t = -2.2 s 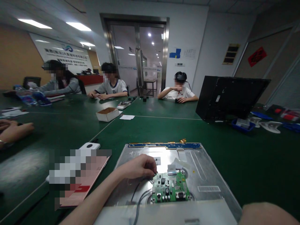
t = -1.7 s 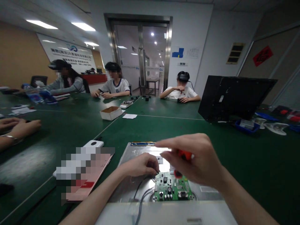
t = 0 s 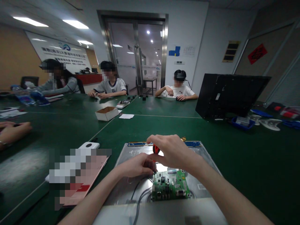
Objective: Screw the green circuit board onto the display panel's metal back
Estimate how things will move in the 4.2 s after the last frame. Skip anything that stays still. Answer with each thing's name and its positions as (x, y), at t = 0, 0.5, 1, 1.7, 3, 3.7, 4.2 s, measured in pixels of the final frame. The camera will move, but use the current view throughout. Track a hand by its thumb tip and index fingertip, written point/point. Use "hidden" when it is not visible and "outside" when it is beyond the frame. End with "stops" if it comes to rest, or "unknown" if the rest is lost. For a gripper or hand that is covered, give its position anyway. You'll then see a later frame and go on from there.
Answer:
right hand: (152, 155)/(148, 146) (153, 154)/(150, 146) (156, 152)/(153, 147) (157, 152)/(153, 147) stops

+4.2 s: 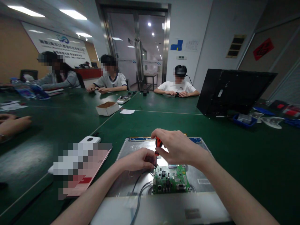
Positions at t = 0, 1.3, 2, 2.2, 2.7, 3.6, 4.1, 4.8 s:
left hand: (153, 170)/(154, 169) (153, 170)/(154, 169) (151, 166)/(156, 167) (153, 164)/(157, 166) (155, 163)/(160, 164) (157, 166)/(158, 164) stops
right hand: (159, 149)/(153, 141) (158, 152)/(153, 147) (158, 149)/(157, 144) (157, 149)/(157, 144) (156, 148)/(161, 144) (160, 149)/(160, 145) (163, 150)/(159, 146) (161, 145)/(160, 142)

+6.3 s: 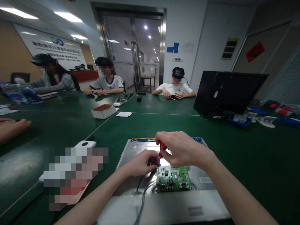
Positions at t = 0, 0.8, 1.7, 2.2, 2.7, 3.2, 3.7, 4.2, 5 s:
right hand: (162, 152)/(159, 148) (158, 149)/(159, 147) (159, 149)/(160, 145) (160, 150)/(160, 146) (158, 150)/(160, 146) (157, 150)/(162, 147) (155, 149)/(160, 146) stops

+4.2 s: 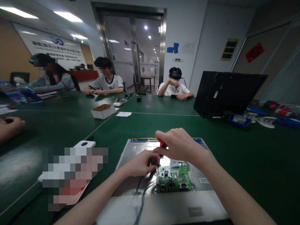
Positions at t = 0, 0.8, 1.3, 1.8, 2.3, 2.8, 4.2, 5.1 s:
right hand: (155, 149)/(160, 144) (154, 148)/(161, 144) (158, 151)/(158, 146) (157, 152)/(155, 147) (156, 151)/(154, 143) (158, 151)/(154, 144) (153, 150)/(158, 145) (157, 149)/(157, 143)

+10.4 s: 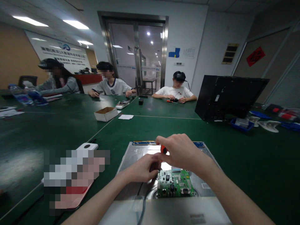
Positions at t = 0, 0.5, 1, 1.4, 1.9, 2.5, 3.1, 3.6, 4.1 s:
right hand: (155, 154)/(160, 149) (157, 155)/(160, 149) (158, 156)/(159, 150) (161, 156)/(160, 149) (160, 155)/(160, 149) (157, 155)/(160, 150) (160, 152)/(159, 148) stops

